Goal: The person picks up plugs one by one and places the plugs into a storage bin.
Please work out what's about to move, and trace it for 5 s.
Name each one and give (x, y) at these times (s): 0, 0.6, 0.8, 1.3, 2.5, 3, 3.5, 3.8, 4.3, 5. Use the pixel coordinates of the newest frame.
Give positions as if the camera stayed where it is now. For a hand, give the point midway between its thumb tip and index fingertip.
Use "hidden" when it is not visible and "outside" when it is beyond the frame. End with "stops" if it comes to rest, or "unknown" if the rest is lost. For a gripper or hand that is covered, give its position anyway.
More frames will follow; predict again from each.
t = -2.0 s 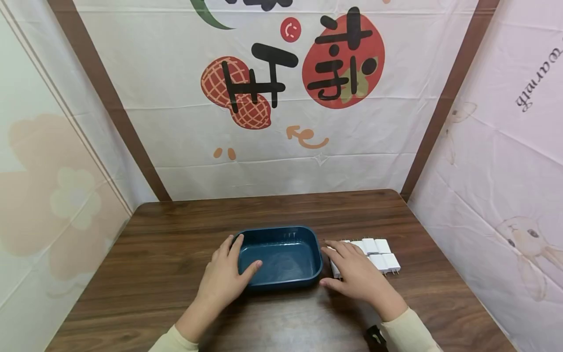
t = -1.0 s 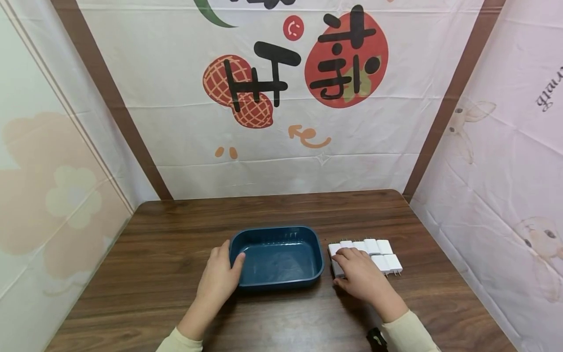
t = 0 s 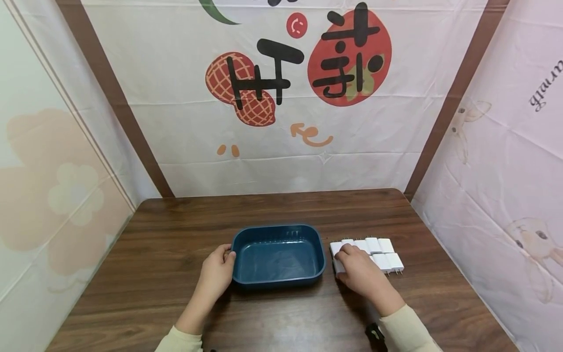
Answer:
white charger plug: (340, 266) (339, 266) (339, 267) (340, 267) (340, 264) (340, 258) (334, 255) (332, 253) (322, 252) (307, 253)
right hand: (326, 265) (324, 267) (324, 268) (328, 267) (327, 264) (325, 258) (319, 255) (317, 253) (306, 252) (290, 253)

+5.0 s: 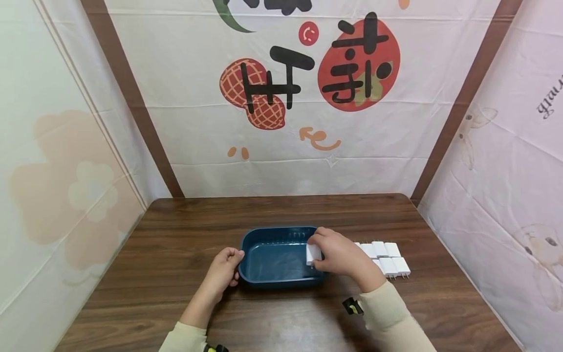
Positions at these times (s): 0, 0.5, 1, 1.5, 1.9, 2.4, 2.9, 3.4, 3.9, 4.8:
white charger plug: (314, 253) (304, 254) (294, 253) (286, 254) (280, 256) (274, 259) (267, 263) (262, 266) (259, 267) (258, 270)
right hand: (298, 254) (288, 255) (278, 253) (270, 254) (264, 256) (258, 259) (252, 264) (248, 265) (244, 267) (243, 271)

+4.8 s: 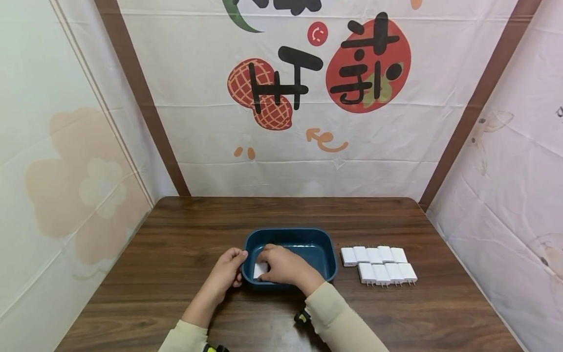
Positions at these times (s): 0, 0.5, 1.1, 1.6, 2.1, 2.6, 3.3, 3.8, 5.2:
right hand: (246, 271) (246, 272) (245, 273) (243, 270) (250, 261) (265, 256) (298, 249) (316, 245) (334, 257)

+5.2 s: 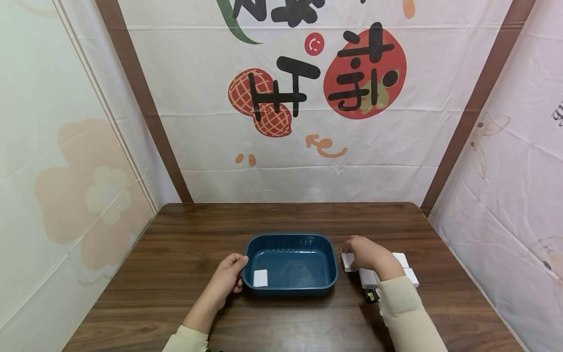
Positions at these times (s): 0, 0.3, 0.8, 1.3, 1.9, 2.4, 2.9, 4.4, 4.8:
white charger plug: (348, 261) (348, 261) (346, 257) (346, 248) (338, 245) (325, 247) (313, 247) (287, 251) (281, 252)
right hand: (335, 262) (333, 262) (333, 258) (332, 247) (324, 245) (310, 245) (298, 247) (274, 250) (268, 252)

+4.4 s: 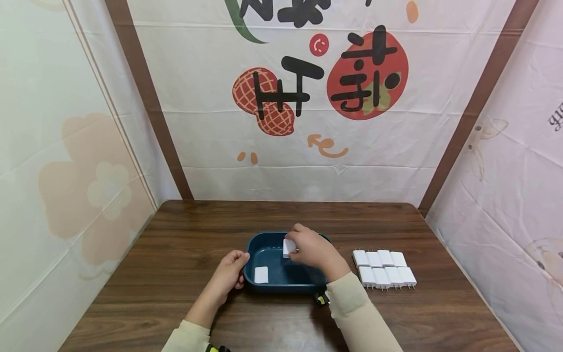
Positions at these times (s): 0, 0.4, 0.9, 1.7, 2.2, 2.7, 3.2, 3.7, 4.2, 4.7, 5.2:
white charger plug: (289, 247) (283, 249) (277, 253) (269, 254) (264, 256) stops
right hand: (275, 247) (269, 249) (262, 253) (256, 254) (251, 256) stops

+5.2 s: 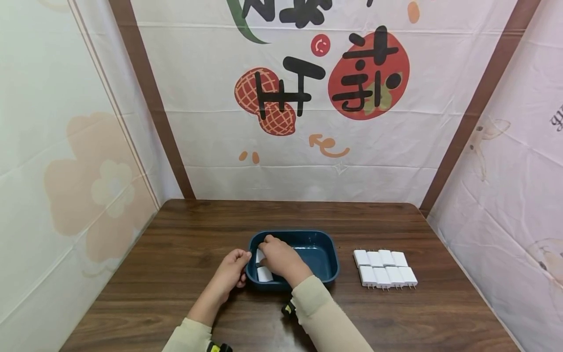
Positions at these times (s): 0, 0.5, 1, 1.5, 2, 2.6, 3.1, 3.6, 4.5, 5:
right hand: (248, 256) (248, 255) (248, 254) (250, 254) (256, 256) (271, 258) (281, 258) (284, 257) (304, 246) (318, 244)

